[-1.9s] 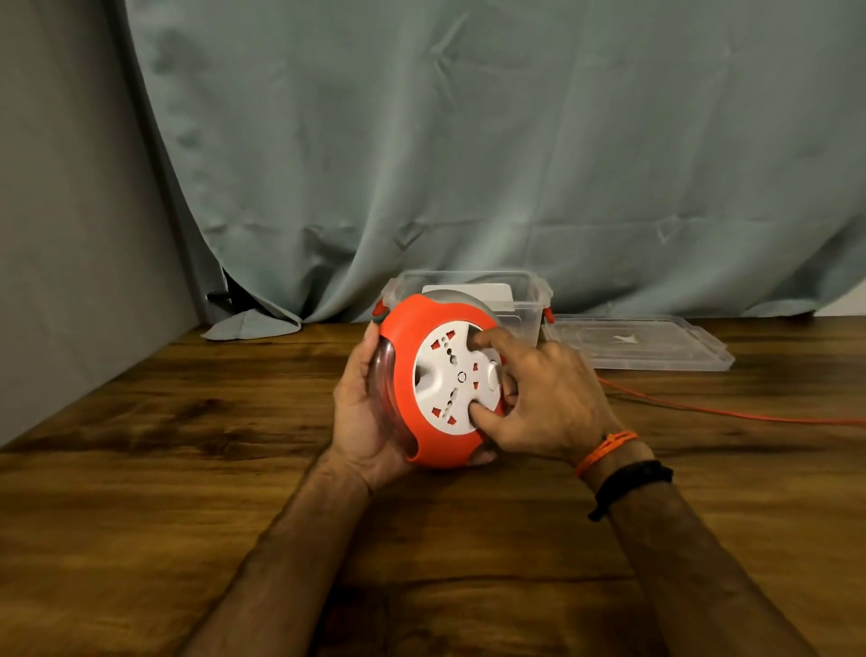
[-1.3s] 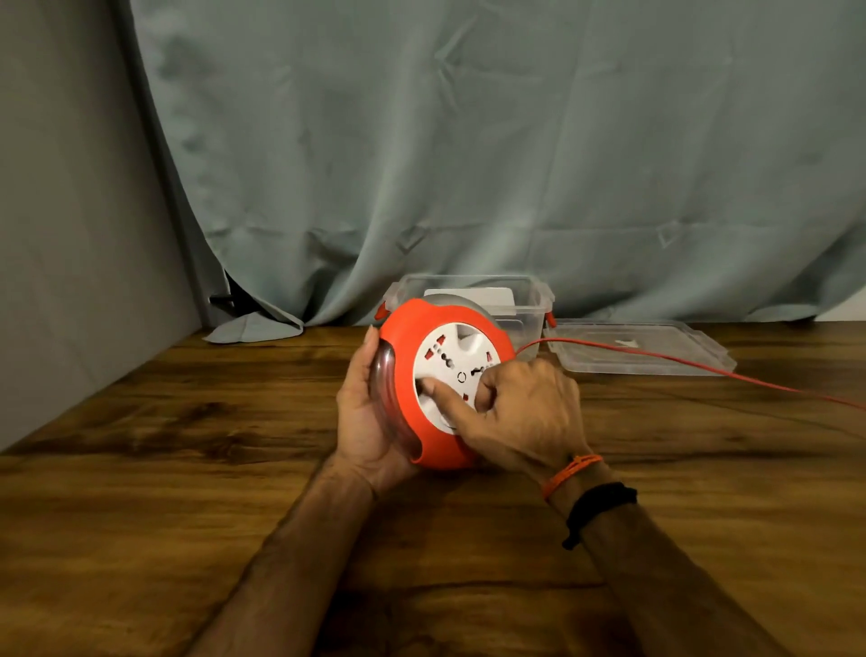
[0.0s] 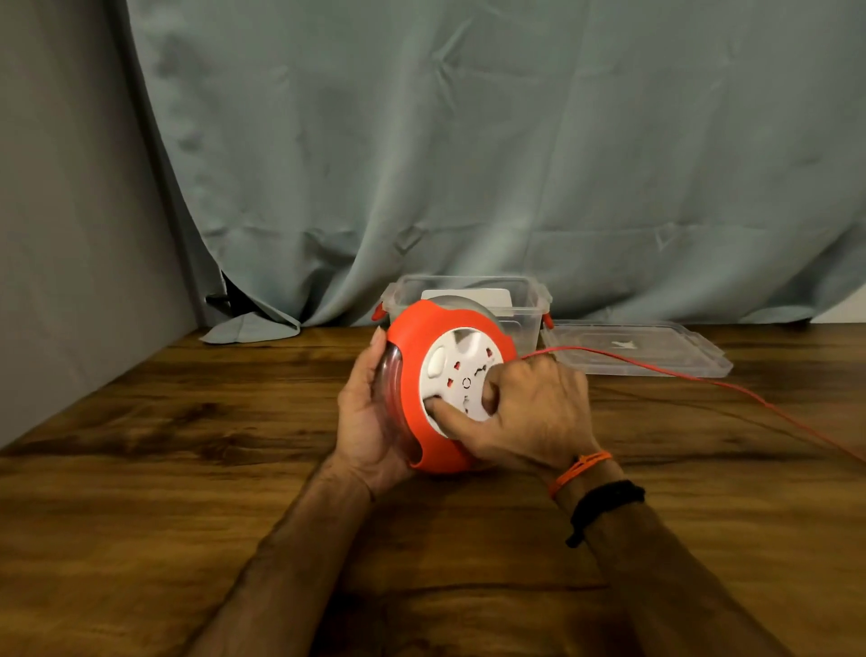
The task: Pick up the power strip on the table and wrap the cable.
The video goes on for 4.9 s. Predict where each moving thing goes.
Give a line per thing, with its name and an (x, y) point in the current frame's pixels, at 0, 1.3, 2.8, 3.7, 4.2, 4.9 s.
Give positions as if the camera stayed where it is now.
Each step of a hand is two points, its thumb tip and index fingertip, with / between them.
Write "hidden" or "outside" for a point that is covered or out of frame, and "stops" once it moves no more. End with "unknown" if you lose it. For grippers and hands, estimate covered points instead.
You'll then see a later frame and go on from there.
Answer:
left hand: (390, 333)/(464, 337) (388, 333)/(460, 335) (382, 332)/(458, 335) (388, 334)/(469, 342) (390, 335)/(462, 339) (400, 340)/(481, 356)
right hand: (430, 401)/(495, 407) (440, 407)/(485, 382) (421, 391)/(485, 410) (469, 409)/(468, 341) (433, 407)/(484, 391) (489, 396)/(453, 339)

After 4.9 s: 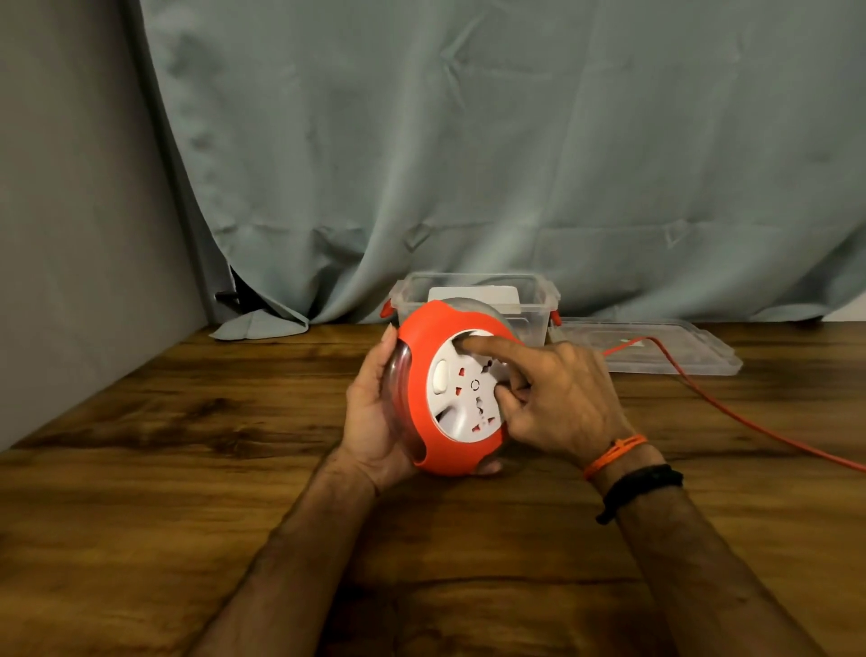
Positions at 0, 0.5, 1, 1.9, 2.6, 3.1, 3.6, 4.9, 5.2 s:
orange and white power strip reel with cable: (456, 387) (448, 368) (450, 379) (446, 371) (452, 374) (433, 365) (450, 371) stops
left hand: (409, 335)/(489, 352) (388, 325)/(463, 324) (389, 330)/(460, 334) (390, 328)/(450, 323) unknown
right hand: (498, 392)/(462, 335) (453, 403)/(480, 345) (437, 392)/(493, 397) (458, 400)/(476, 342) (450, 353)/(462, 400) (452, 392)/(473, 337) (452, 395)/(484, 351) (443, 386)/(475, 344) (441, 378)/(490, 403)

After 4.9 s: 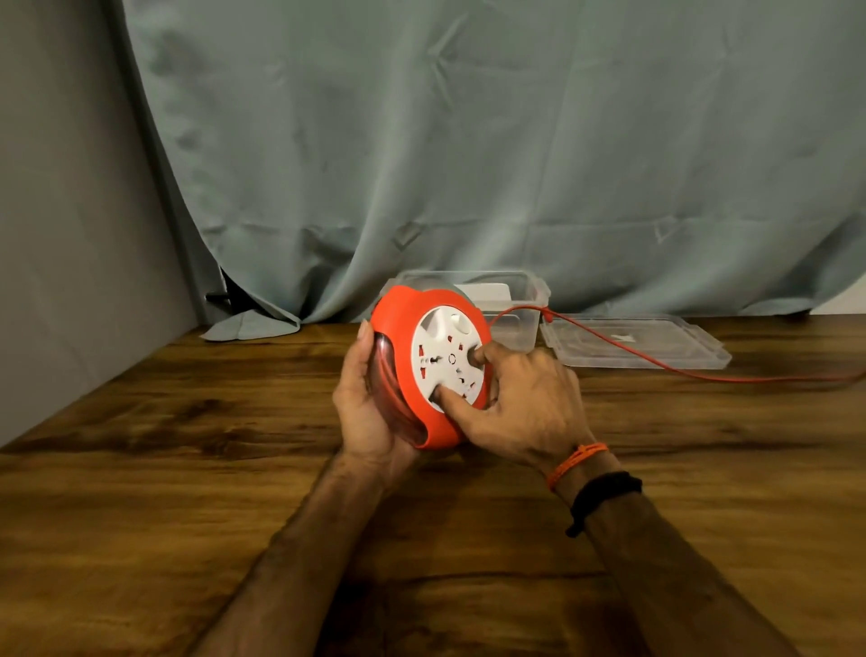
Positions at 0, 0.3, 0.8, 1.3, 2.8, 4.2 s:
left hand: (372, 327)/(431, 316) (384, 328)/(436, 318) (399, 331)/(463, 326) (374, 327)/(431, 318) (372, 328)/(443, 316) (381, 326)/(447, 319)
right hand: (432, 383)/(465, 341) (430, 375)/(480, 399) (472, 344)/(482, 368) (436, 389)/(465, 347) (455, 392)/(461, 327) (469, 392)/(462, 327)

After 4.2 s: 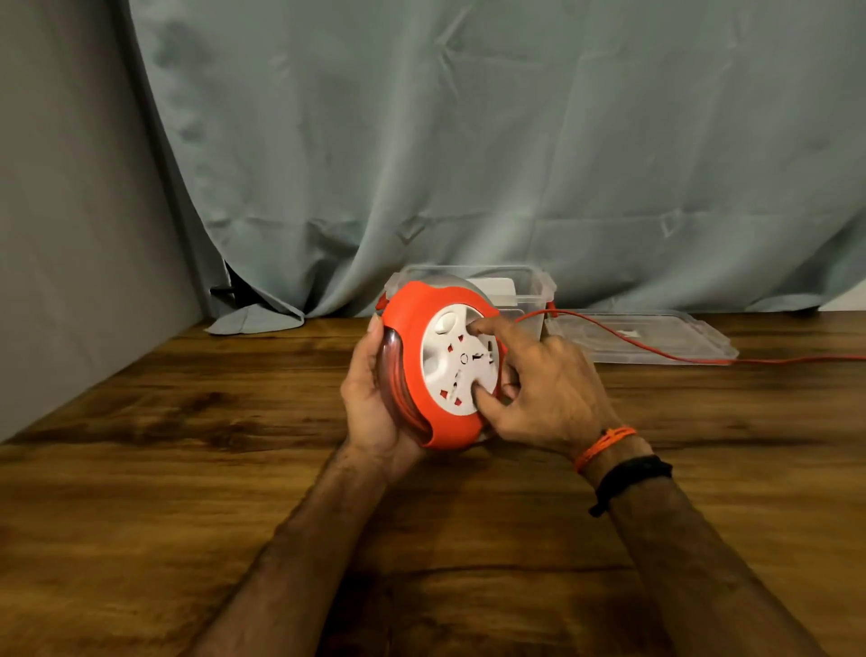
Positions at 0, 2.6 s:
right hand: (475, 386)/(468, 321) (474, 369)/(482, 346)

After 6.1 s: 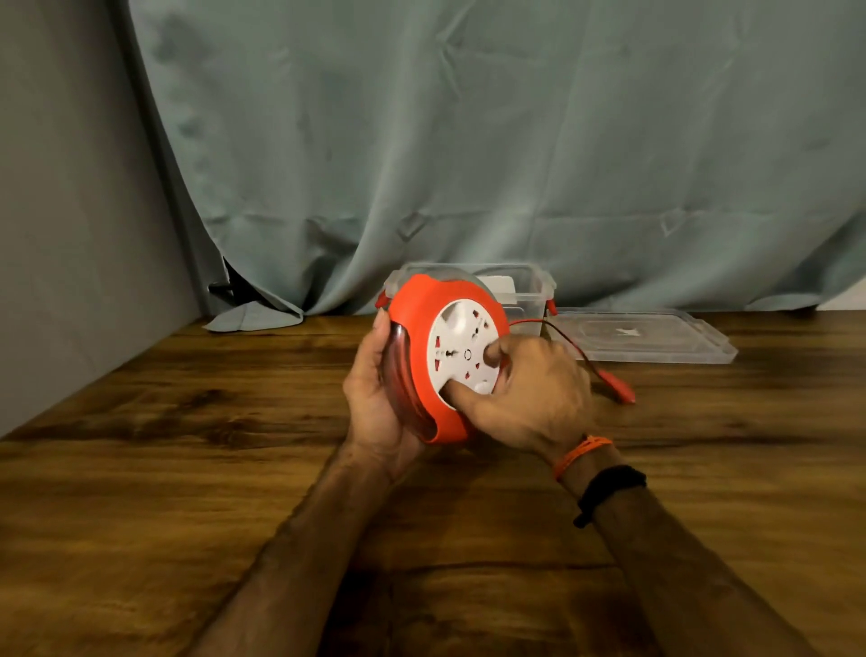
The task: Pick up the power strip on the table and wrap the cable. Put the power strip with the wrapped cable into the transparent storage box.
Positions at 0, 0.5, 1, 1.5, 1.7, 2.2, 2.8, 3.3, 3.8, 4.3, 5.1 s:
orange and white power strip reel with cable: (447, 358) (437, 355) (445, 361) (450, 359) (450, 357) (452, 358) (437, 356) (434, 359) (417, 385) (337, 422) (294, 440)
right hand: (445, 382)/(479, 345) (438, 364)/(480, 395) (459, 386)/(477, 323) (445, 383)/(479, 347) (443, 379)/(484, 379) (443, 384)/(472, 395) (492, 322)/(512, 338) (489, 329)/(503, 289) (468, 353)/(485, 319) (384, 389)/(403, 361) (332, 402)/(359, 387)

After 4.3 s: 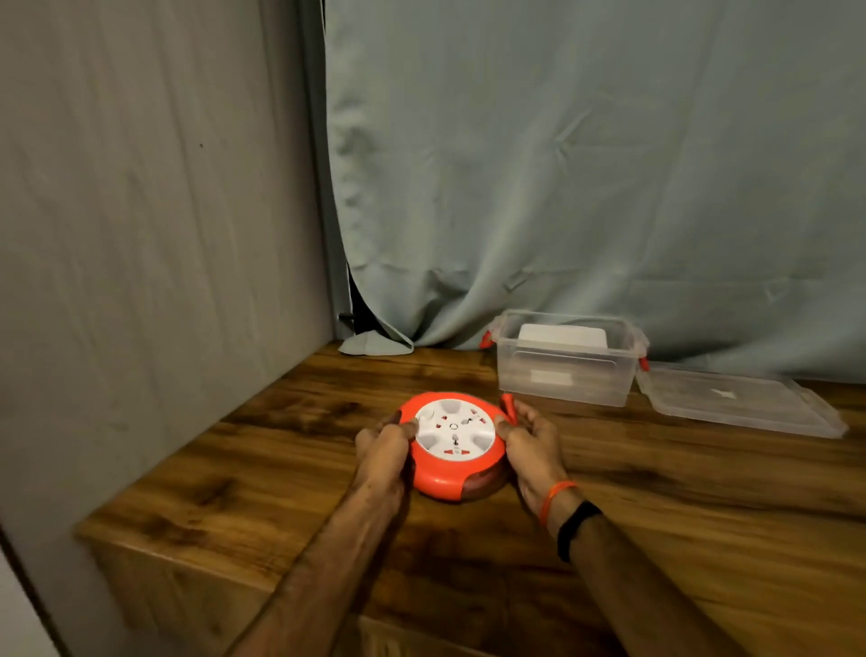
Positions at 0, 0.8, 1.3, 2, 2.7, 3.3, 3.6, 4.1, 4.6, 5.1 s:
orange and white power strip reel with cable: (453, 442) (418, 451) stops
transparent storage box: (564, 356) (564, 356) (564, 356) (577, 335) (572, 347) (631, 453) (645, 483) stops
left hand: (420, 430)/(404, 423) (384, 425)/(359, 430) (447, 381)/(418, 374) (516, 324)/(480, 319) (528, 332)/(496, 331) (558, 402)/(506, 392) (566, 432)/(513, 417) (530, 395)/(494, 388) (379, 401)/(355, 402) (392, 435)/(366, 430)
right hand: (493, 420)/(507, 398) (451, 425)/(468, 416) (507, 402)/(526, 392) (628, 336)/(638, 342) (628, 344)/(620, 332) (714, 427)/(707, 409) (738, 461)/(722, 440) (695, 398)/(722, 365) (444, 404)/(465, 380) (439, 447)/(473, 407)

